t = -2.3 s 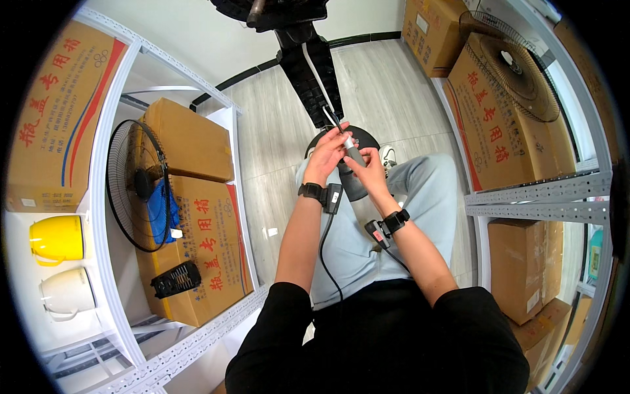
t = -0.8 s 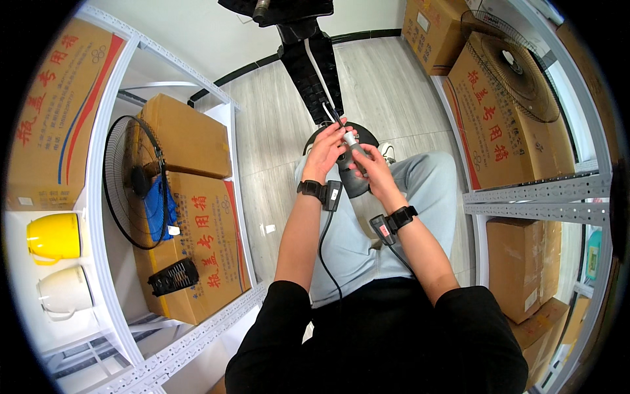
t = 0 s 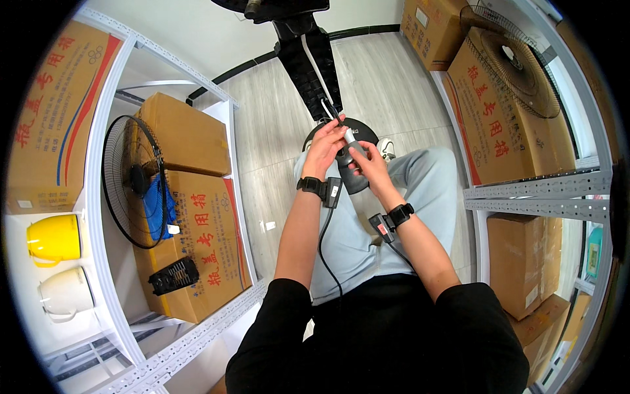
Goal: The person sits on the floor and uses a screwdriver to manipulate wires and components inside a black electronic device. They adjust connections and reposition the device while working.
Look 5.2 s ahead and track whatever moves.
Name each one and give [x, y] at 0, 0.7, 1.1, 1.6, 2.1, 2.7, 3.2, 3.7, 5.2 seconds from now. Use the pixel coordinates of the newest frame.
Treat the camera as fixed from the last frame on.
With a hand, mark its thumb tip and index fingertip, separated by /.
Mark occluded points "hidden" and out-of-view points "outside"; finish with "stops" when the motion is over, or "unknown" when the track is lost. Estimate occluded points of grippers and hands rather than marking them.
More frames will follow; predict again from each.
gray-handled screwdriver: [348, 136] [347, 138] [348, 137] [350, 138] [354, 144] [363, 159] [371, 154] [376, 154] [383, 156]
left hand: [342, 128]/[344, 118] [340, 126]/[342, 120] [340, 126]/[343, 120] [336, 122]/[341, 122] [327, 117]/[340, 119] [327, 121]/[331, 118] [322, 127]/[324, 124] [324, 126]/[324, 118] [324, 119]/[328, 116]
right hand: [352, 148]/[354, 146] [355, 148]/[355, 147] [354, 147]/[351, 148] [352, 152]/[356, 144] [356, 159]/[361, 149] [366, 174]/[369, 164] [374, 170]/[376, 161] [378, 169]/[379, 161] [380, 170]/[383, 162]

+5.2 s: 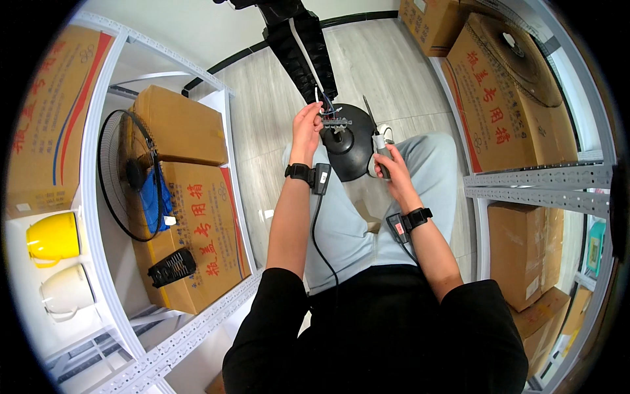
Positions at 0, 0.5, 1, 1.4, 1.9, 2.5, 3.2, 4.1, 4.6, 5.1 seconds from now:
gray-handled screwdriver: [378, 141] [379, 141] [379, 142] [378, 141] [378, 142] [378, 142] [378, 143] [365, 135] [352, 133] [377, 132]
white sleeved wire: [317, 99] [316, 99] [316, 101] [316, 101] [315, 103] [316, 105] [316, 106] [314, 122] [322, 126] [339, 131]
left hand: [317, 105]/[320, 102] [315, 105]/[319, 102] [314, 106]/[318, 103] [315, 107]/[317, 105] [314, 108]/[317, 107] [314, 109]/[316, 109] [314, 110]/[316, 111] [320, 125]/[324, 125] [334, 125]/[342, 126] [346, 131]/[355, 132]
right hand: [375, 155]/[379, 147] [376, 155]/[378, 147] [376, 155]/[378, 147] [375, 156]/[378, 148] [375, 156]/[377, 150] [375, 156]/[378, 150] [375, 156]/[377, 149] [362, 151]/[363, 143] [340, 146]/[343, 139] [375, 143]/[383, 135]

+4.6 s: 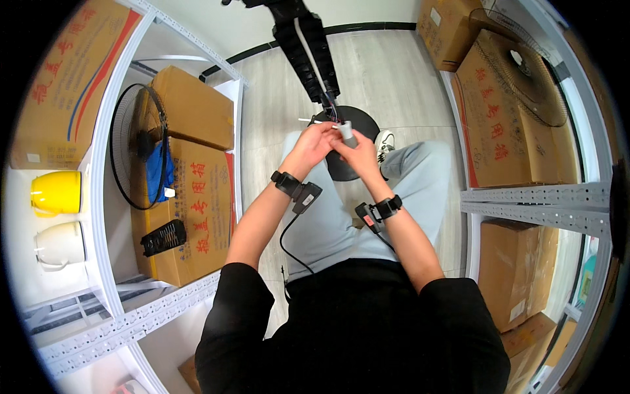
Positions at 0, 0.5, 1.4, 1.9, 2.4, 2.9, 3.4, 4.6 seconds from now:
gray-handled screwdriver: [345, 130] [370, 131] [540, 154] [466, 142] [363, 131] [357, 147] [354, 154] [352, 152]
white sleeved wire: [319, 122] [336, 129] [308, 115] [315, 116] [321, 120] [325, 116] stops
left hand: [331, 122]/[338, 123] [342, 129]/[351, 131] [303, 111]/[315, 111] [311, 114]/[311, 104] [314, 114]/[326, 109] [321, 114]/[330, 112] stops
right hand: [333, 142]/[337, 136] [366, 141]/[376, 135] [533, 160]/[537, 166] [453, 148]/[456, 149] [349, 143]/[353, 144] [346, 159]/[350, 159] [346, 167]/[349, 167] [352, 163]/[354, 158]

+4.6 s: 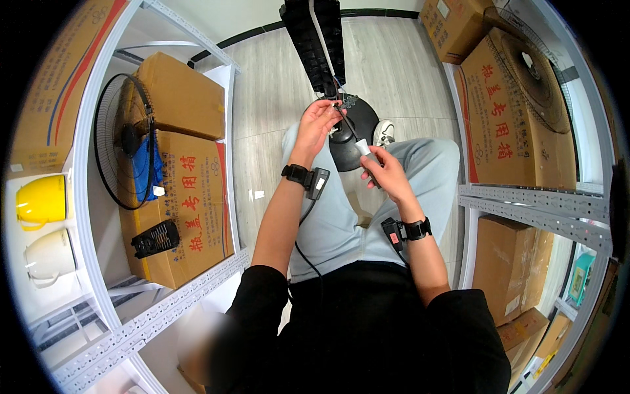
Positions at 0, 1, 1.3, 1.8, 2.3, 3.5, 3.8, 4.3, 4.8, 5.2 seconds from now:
gray-handled screwdriver: [361, 147] [380, 143] [373, 124] [370, 105] [370, 104] [370, 136] stops
white sleeved wire: [330, 104] [312, 110] [302, 113] [305, 113] [311, 109] [325, 115] stops
gray push-button switch assembly: [348, 102] [348, 102] [348, 102] [344, 108] [347, 114] [350, 126] [352, 118] stops
left hand: [330, 106]/[333, 101] [302, 106]/[305, 103] [292, 108]/[296, 106] [293, 108]/[298, 106] [300, 105]/[305, 105] [347, 124]/[348, 109] [347, 122]/[347, 103] [345, 123]/[340, 103] [347, 124]/[341, 102] [347, 121]/[347, 105]
right hand: [361, 158]/[362, 152] [369, 148]/[368, 148] [361, 126]/[359, 122] [357, 104]/[361, 100] [356, 102]/[358, 105] [365, 131]/[355, 141] [363, 136]/[355, 142] [365, 132]/[359, 135] [351, 142]/[358, 135] [353, 138]/[359, 135]

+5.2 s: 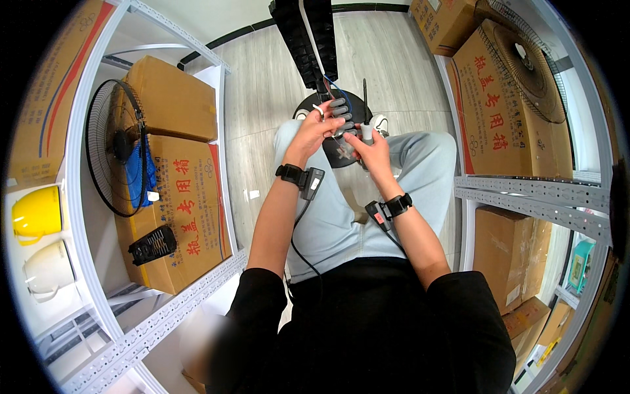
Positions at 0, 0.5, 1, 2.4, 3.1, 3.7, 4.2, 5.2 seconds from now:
gray-handled screwdriver: [366, 130] [363, 132] [365, 129] [365, 132] [373, 124] [365, 108] [359, 104] [366, 107]
white sleeved wire: [318, 109] [315, 109] [316, 110] [313, 109] [318, 113] [331, 108] [339, 110] [340, 118]
gray push-button switch assembly: [342, 114] [342, 117] [343, 119] [343, 122] [354, 114] hidden hidden [338, 99]
left hand: [341, 117]/[340, 101] [335, 110]/[336, 102] [340, 119]/[339, 104] [334, 111]/[337, 105] [311, 100]/[322, 95] [328, 110]/[336, 103] [338, 117]/[343, 111] [339, 116]/[342, 118]
right hand: [347, 134]/[353, 131] [345, 136]/[349, 129] [348, 130]/[355, 128] [347, 139]/[353, 127] [355, 129]/[362, 121] [347, 114]/[349, 106] [344, 109]/[345, 109] [348, 108]/[350, 110]

